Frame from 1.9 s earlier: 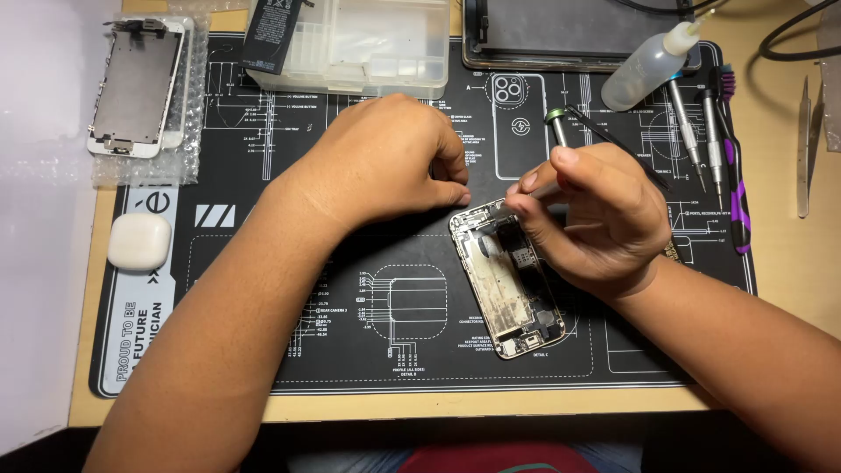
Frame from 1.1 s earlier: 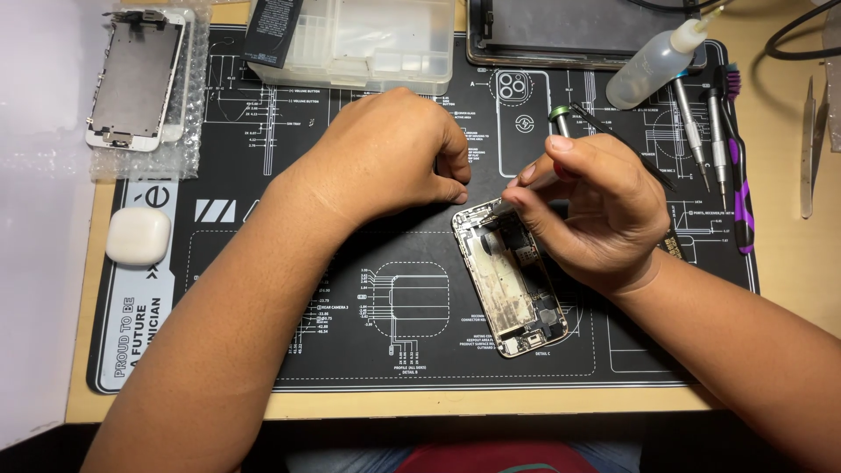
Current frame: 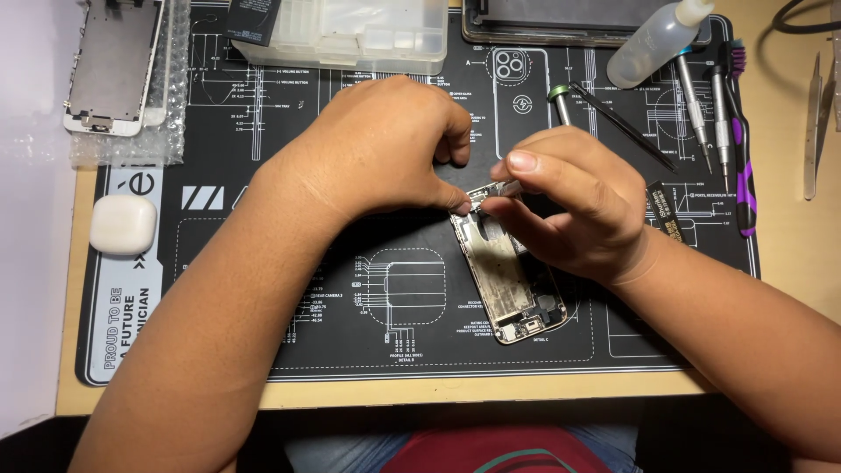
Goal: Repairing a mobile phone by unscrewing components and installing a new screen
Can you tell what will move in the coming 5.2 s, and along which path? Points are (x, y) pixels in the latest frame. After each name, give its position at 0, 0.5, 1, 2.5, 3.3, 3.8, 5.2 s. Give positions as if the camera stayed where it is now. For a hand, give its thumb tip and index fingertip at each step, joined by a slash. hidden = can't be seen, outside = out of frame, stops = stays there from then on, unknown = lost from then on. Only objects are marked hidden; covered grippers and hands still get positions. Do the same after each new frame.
opened phone chassis: (509, 267) (509, 267) (509, 267) (515, 262) (518, 270) (522, 251) (501, 241)
red-capped silver screwdriver: (502, 188) (498, 194) (497, 192) (673, 107) (680, 119) (685, 123) (672, 131)
left hand: (466, 210)/(450, 167) (464, 208)/(451, 167) (465, 210)/(452, 166) (472, 271)/(507, 169) (473, 296)/(505, 187) (497, 288)/(478, 167) (286, 106)/(266, 91)
right hand: (488, 204)/(521, 164) (517, 193)/(514, 179) (484, 204)/(512, 174) (671, 100)/(797, 39) (681, 111)/(806, 60) (681, 118)/(800, 65) (664, 127)/(780, 81)

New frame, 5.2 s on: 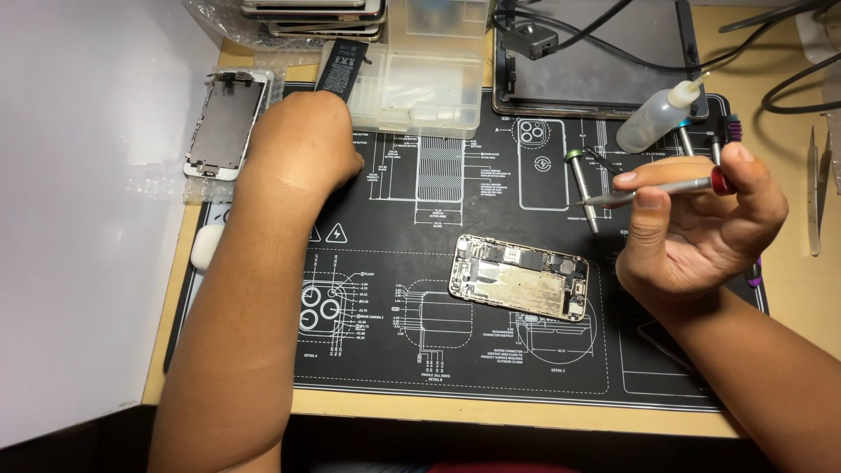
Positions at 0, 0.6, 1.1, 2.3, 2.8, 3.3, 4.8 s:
red-capped silver screwdriver: (657, 192) (650, 194) (639, 199) (619, 204) (605, 219) (601, 227) (542, 245)
left hand: (347, 161)/(332, 149) (374, 184)/(334, 172) (420, 207)/(411, 201) (551, 173)/(560, 164) (565, 188)/(571, 178) (561, 192)/(570, 180) (500, 234)/(491, 237)
right hand: (652, 189)/(732, 158) (647, 192)/(725, 158) (626, 201)/(688, 170) (569, 185)/(583, 174) (584, 185)/(589, 184) (569, 189)/(576, 183) (529, 251)/(528, 244)

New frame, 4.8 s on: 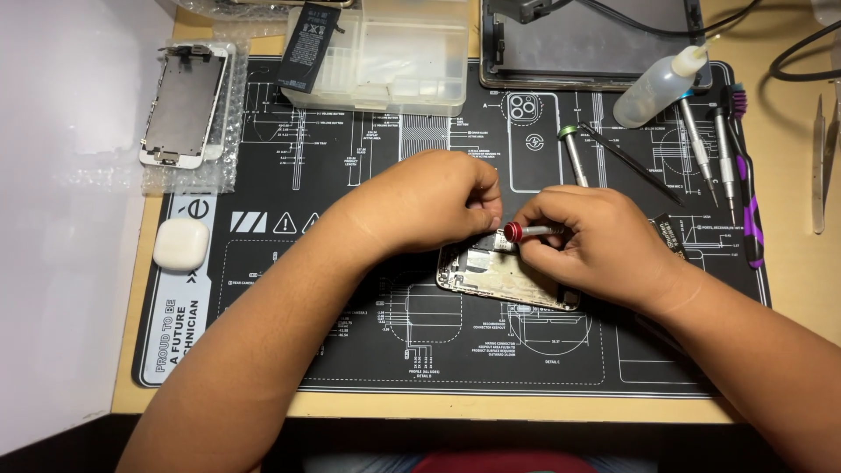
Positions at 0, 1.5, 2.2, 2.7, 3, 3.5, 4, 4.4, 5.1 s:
red-capped silver screwdriver: (537, 231) (625, 196) (561, 197) (559, 201) (559, 202) (559, 211) (565, 212) (559, 212) (566, 190)
right hand: (524, 238)/(522, 230) (607, 200)/(580, 186) (558, 189)/(542, 198) (557, 192)/(541, 201) (556, 196)/(539, 202) (558, 206)/(534, 210) (564, 211)/(538, 208) (560, 209)/(533, 209) (572, 177)/(558, 184)

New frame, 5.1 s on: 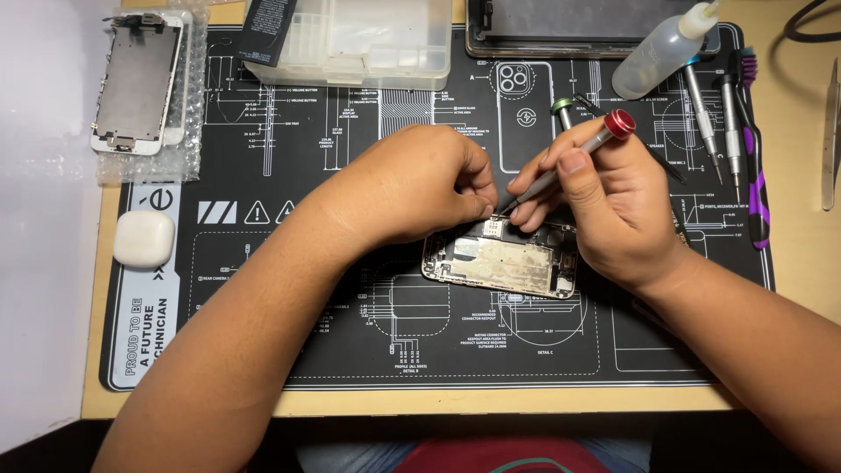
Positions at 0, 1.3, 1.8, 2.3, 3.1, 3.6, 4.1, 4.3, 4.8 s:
red-capped silver screwdriver: (560, 169) (562, 168) (563, 169) (585, 162) (555, 171) (580, 158) (572, 162) (563, 163) (549, 163)
left hand: (480, 206)/(481, 216) (492, 212)/(489, 213) (487, 211)/(488, 213) (483, 205)/(485, 212) (476, 201)/(474, 207) (480, 203)/(481, 211) (475, 192)/(474, 198) (478, 193)/(473, 198) (467, 185)/(472, 197)
right hand: (567, 155)/(552, 163) (567, 152)/(551, 159) (568, 153)/(551, 160) (585, 149)/(568, 154) (559, 161)/(542, 166) (584, 148)/(562, 153) (580, 150)/(556, 158) (571, 152)/(549, 157) (556, 153)/(538, 158)

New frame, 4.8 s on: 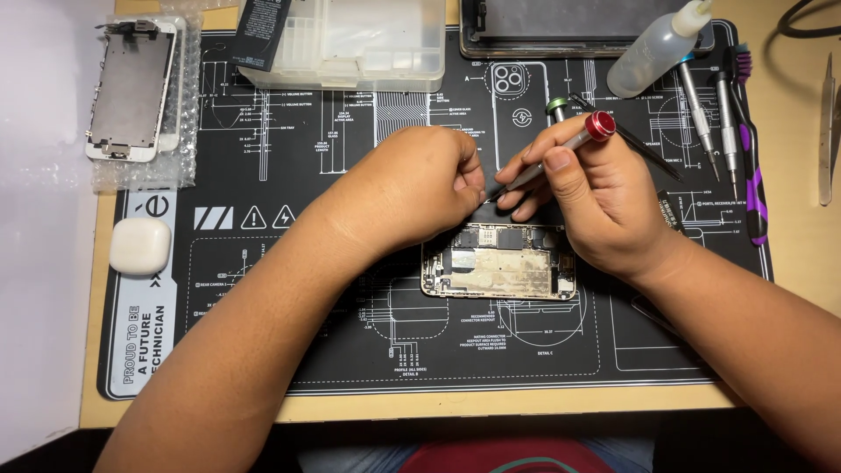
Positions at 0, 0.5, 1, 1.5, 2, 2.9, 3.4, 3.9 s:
red-capped silver screwdriver: (545, 163) (555, 163) (556, 195) (552, 199) (550, 201) (553, 198) stops
left hand: (464, 186)/(469, 198) (465, 193)/(474, 203) (455, 205)/(464, 224) (472, 220)/(483, 227) (473, 213)/(479, 229) (465, 214)/(478, 230) (469, 217)/(483, 231) (512, 234)/(471, 227)
right hand: (552, 153)/(534, 157) (561, 153)/(543, 157) (557, 192)/(542, 192) (553, 198)/(540, 196) (550, 197)/(536, 200) (555, 193)/(536, 194) stops

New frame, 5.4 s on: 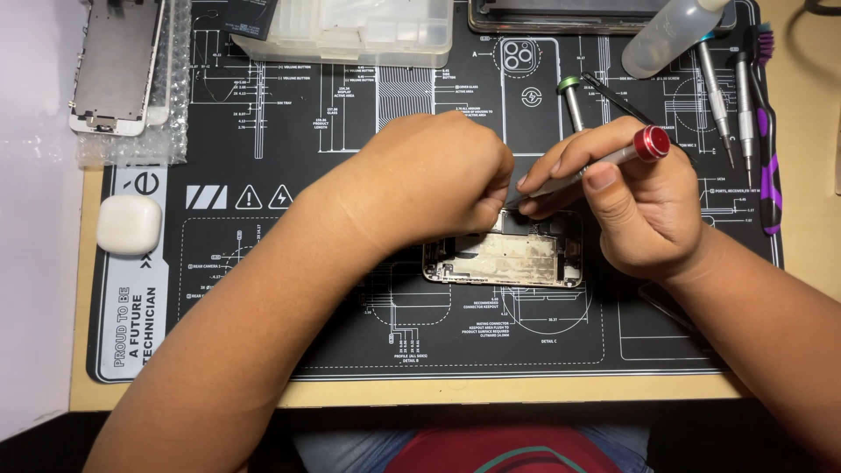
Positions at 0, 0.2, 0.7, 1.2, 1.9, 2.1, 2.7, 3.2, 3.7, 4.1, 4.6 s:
red-capped silver screwdriver: (587, 173) (599, 168) (597, 152) (531, 116) (326, 21) (323, 19) (329, 28) (529, 77) (580, 90) stops
left hand: (481, 196)/(477, 210) (486, 198)/(476, 213) (345, 196)/(296, 212) (283, 158)/(231, 195) (271, 181)/(222, 173) (271, 182)/(230, 180) (274, 183)/(234, 175) (388, 143)/(375, 159) (497, 166)/(493, 148) (503, 166)/(501, 151) (505, 163)/(496, 153)
right hand: (594, 169)/(567, 170) (609, 160)/(585, 160) (565, 174)/(593, 83) (501, 141)/(568, 15) (321, 51)/outside (315, 49)/outside (318, 54)/outside (503, 89)/outside (559, 78)/(631, 9) stops

